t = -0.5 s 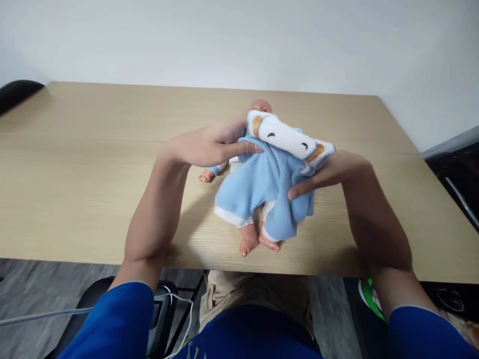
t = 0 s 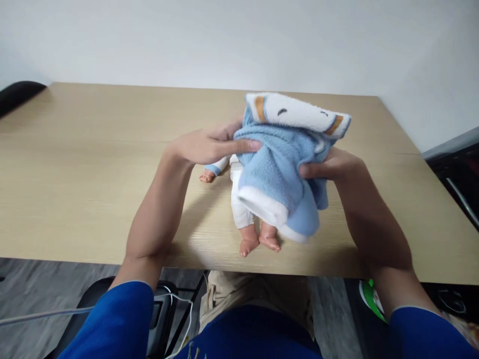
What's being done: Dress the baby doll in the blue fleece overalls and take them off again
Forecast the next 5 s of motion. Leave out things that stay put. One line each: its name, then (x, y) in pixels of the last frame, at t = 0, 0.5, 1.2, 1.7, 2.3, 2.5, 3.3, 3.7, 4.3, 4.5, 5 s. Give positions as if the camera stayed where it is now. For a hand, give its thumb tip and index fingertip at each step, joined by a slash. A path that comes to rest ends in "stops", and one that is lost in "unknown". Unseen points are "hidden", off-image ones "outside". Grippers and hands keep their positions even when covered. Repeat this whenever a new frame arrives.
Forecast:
blue fleece overalls: (286, 165) (288, 160) (282, 205) (258, 228) (259, 218) (259, 229) (257, 215) (259, 206) (264, 200) (265, 202) (270, 204)
left hand: (268, 156)/(261, 143) (255, 187)/(252, 159) (286, 223)/(270, 203) (242, 229)/(238, 218) (242, 220)/(239, 209) (242, 234)/(239, 228) (237, 213)/(236, 209) (238, 209)/(237, 199) (246, 171)/(240, 162) (266, 188)/(260, 169) (277, 200)/(268, 194)

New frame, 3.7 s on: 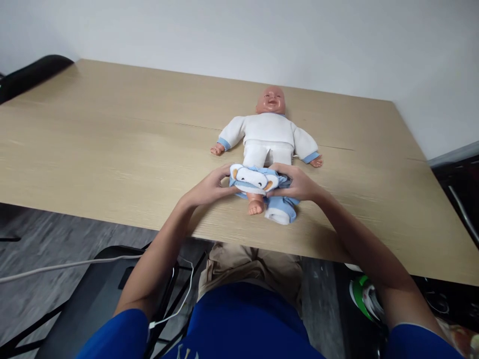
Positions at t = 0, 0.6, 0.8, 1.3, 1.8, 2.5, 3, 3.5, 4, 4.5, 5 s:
blue fleece overalls: (264, 189) (270, 186) (271, 187) (275, 187) (276, 191) (278, 184) (281, 176) (282, 182) (285, 183) (279, 201) (280, 204)
left hand: (245, 189)/(245, 181) (257, 154)/(251, 148) (274, 171)/(269, 156) (283, 182)/(275, 178) (274, 198)/(276, 190) (262, 200)/(274, 188) (282, 177)/(279, 182) (282, 196)/(293, 185) (286, 193)/(291, 186) (277, 195)/(279, 184) (276, 204)/(282, 183)
right hand: (266, 193)/(267, 181) (286, 171)/(280, 160) (285, 172)/(281, 161) (290, 187)/(282, 181) (286, 199)/(277, 185) (298, 188)/(280, 182) (292, 179)/(290, 163) (302, 209)/(295, 200) (282, 194)/(286, 176) (274, 212)/(282, 205) (288, 212)/(293, 208)

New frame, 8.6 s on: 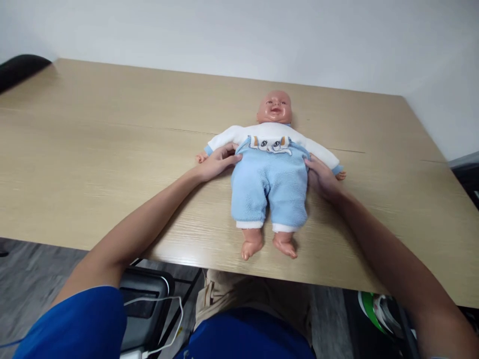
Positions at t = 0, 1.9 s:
right hand: (301, 159)/(298, 161) (312, 152)/(304, 165)

